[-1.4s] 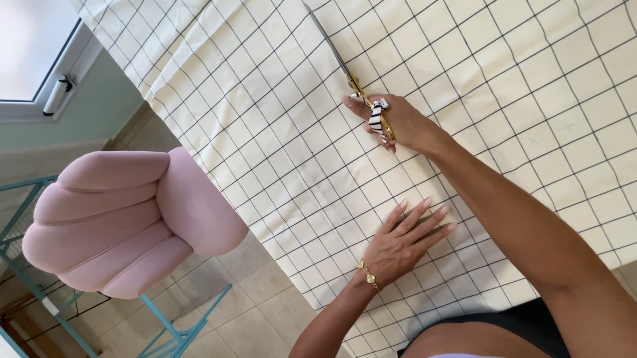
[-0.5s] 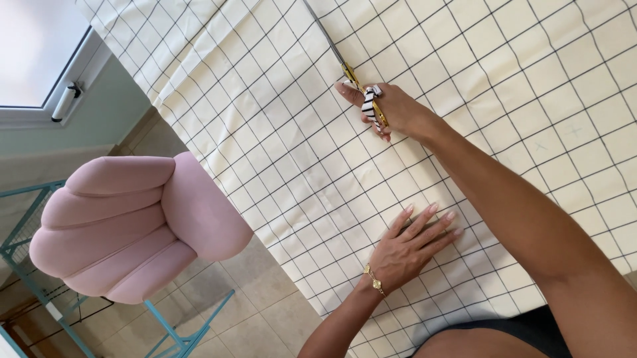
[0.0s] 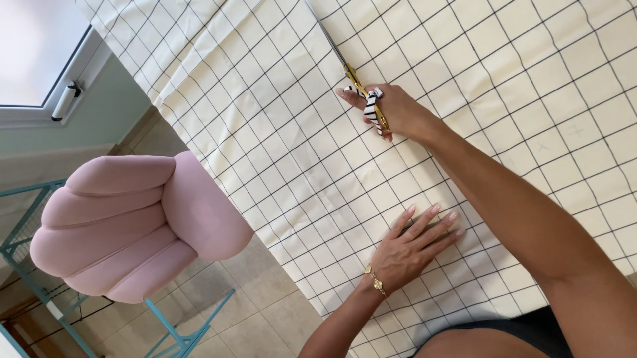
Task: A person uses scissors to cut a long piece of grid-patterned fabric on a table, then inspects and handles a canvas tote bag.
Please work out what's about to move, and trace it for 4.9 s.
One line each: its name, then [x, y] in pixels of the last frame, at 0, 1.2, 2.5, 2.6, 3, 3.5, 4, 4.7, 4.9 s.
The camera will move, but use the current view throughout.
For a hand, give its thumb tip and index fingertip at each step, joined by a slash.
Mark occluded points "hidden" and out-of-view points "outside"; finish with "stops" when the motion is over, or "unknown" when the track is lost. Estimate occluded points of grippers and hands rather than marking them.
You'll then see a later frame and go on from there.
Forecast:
gold-handled scissors with striped ribbon: [353, 79] [336, 51] [315, 18] [313, 16] [313, 16] [314, 17] [311, 10] [572, 35] [568, 62]
left hand: [434, 246]/[463, 233] [440, 241]/[463, 230] [439, 243]/[463, 231] [439, 244]/[463, 231] [436, 243]/[462, 231] [438, 243]/[462, 232] [437, 242]/[462, 231] [431, 160]/[425, 127] [439, 163]/[434, 130]
right hand: [339, 92]/[362, 116] [320, 58]/[329, 84] [295, 20]/[306, 53] [291, 20]/[323, 53] [293, 23]/[317, 50] [294, 26]/[318, 54] [300, 36]/[305, 38] [536, 85]/[580, 48] [530, 111]/[589, 49]

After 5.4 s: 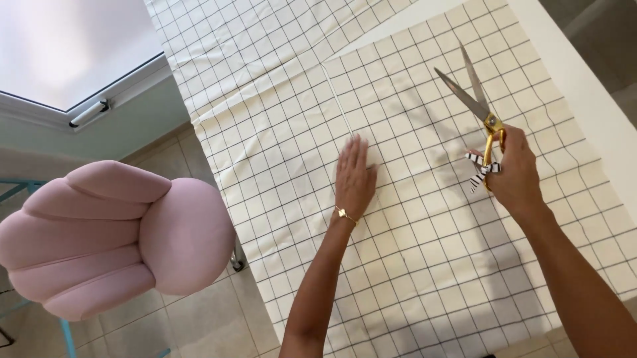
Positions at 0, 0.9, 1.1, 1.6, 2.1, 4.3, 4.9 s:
gold-handled scissors with striped ribbon: [493, 123] [384, 14] [380, 21] [356, 36] [357, 39] outside [623, 53]
small square of grid-patterned fabric: [468, 189] [437, 106] [427, 100] [412, 92] [408, 93] outside outside
left hand: [373, 165]/[366, 141] [338, 82]/[331, 80] [337, 82]/[330, 80] [335, 78]/[330, 78] [335, 78]/[330, 78] [413, 186]/[388, 201] [441, 172]/[426, 155]
right hand: [484, 167]/[495, 138] outside outside/[430, 0] [381, 17]/[376, 40] [380, 30]/[379, 44] outside [595, 97]/[608, 79]

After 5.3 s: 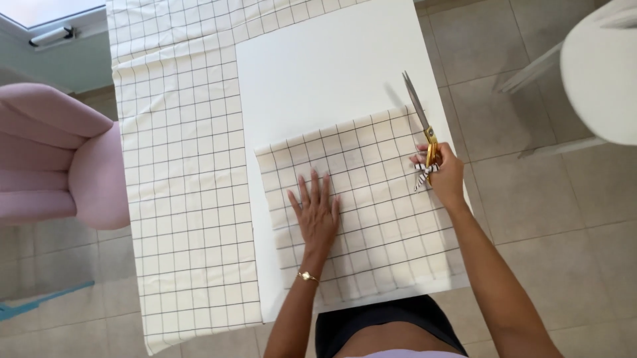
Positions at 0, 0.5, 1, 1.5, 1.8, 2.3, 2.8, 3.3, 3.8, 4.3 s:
gold-handled scissors with striped ribbon: [429, 134] [431, 100] [559, 169] outside outside outside outside outside [361, 3] [390, 35]
large grid-patterned fabric: [179, 80] [179, 80] [179, 80] [179, 80] [179, 80] [179, 80] [179, 80] [179, 80] [233, 82] [264, 76]
small square of grid-patterned fabric: [363, 206] [431, 194] [457, 169] outside outside outside outside hidden hidden hidden
left hand: [339, 196]/[327, 173] [364, 213]/[351, 189] [338, 206]/[316, 217] outside outside [619, 87]/[598, 75] [543, 69]/[518, 51] [326, 137]/[298, 143] [269, 221]/[248, 238] [309, 230]/[302, 232]
right hand: [413, 157]/[423, 150] [422, 130]/[433, 118] [544, 177]/[542, 165] outside outside outside outside [501, 3]/outside [381, 21]/outside [403, 50]/[392, 18]

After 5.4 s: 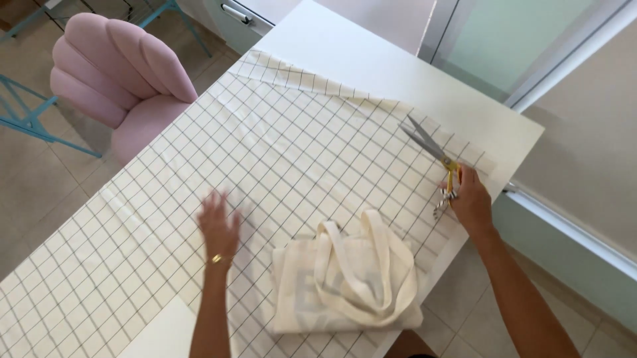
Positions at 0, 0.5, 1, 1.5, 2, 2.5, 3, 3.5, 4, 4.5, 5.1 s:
gold-handled scissors with striped ribbon: [448, 163] [459, 196] [468, 212] [482, 173] [492, 319] outside outside outside outside outside [169, 346]
large grid-patterned fabric: [229, 219] [230, 217] [296, 200] [252, 208] [252, 208] [252, 208] [252, 208] [249, 213] [196, 248] [248, 204] [228, 225]
left hand: [237, 213]/[223, 194] [236, 92]/[240, 86] [279, 35]/[262, 28] [373, 180]/[372, 154] outside/[181, 339] outside outside outside/[128, 349] outside [102, 314]/[108, 299] [21, 278]/[27, 283]
right hand: [437, 185]/[456, 171] [460, 194]/[466, 191] [479, 199]/[479, 203] [463, 185]/[488, 169] [462, 282]/[473, 277] outside outside unknown

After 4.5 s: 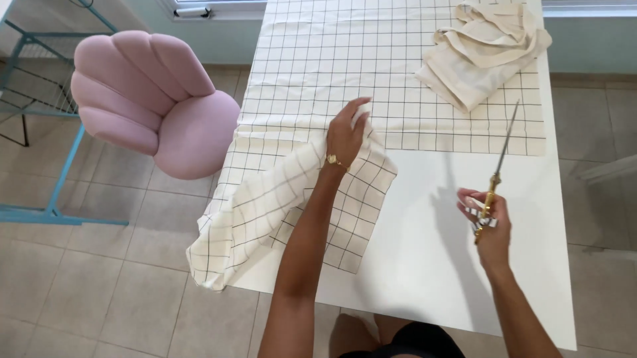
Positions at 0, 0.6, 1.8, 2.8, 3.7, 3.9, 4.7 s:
gold-handled scissors with striped ribbon: [495, 181] [387, 175] [485, 130] [388, 218] [367, 168] stops
large grid-patterned fabric: [333, 104] [331, 125] [342, 131] [339, 131] [334, 129] stops
left hand: [358, 115]/[357, 97] [196, 263]/[200, 271] [299, 183]/[312, 140] [363, 226]/[365, 199] [346, 215]/[347, 214] stops
right hand: [473, 206]/[472, 201] [374, 191]/[386, 192] [468, 144]/[498, 133] [381, 233]/[377, 241] [356, 177]/[357, 190] stops

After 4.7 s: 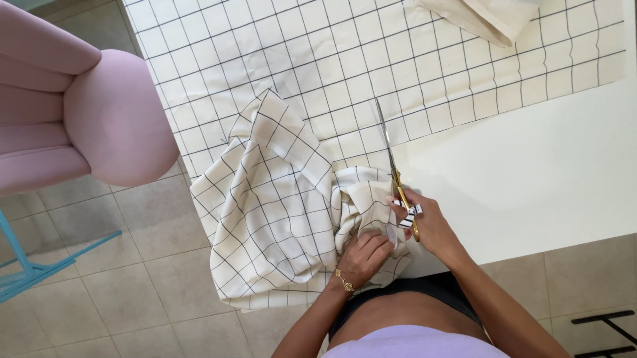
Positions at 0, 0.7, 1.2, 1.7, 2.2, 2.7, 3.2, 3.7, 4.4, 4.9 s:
gold-handled scissors with striped ribbon: [396, 177] [394, 177] [394, 169] [389, 157] [387, 159] [386, 158] [382, 137] [382, 134] [378, 120] [376, 116]
right hand: [385, 201]/[388, 207] [388, 207]/[391, 214] [384, 189]/[394, 210] [382, 177]/[383, 194] [397, 196]/[375, 182] [410, 206]/[377, 183] [384, 167]/[371, 166] [399, 178]/[373, 161] [387, 156]/[367, 143] [389, 155]/[369, 147]

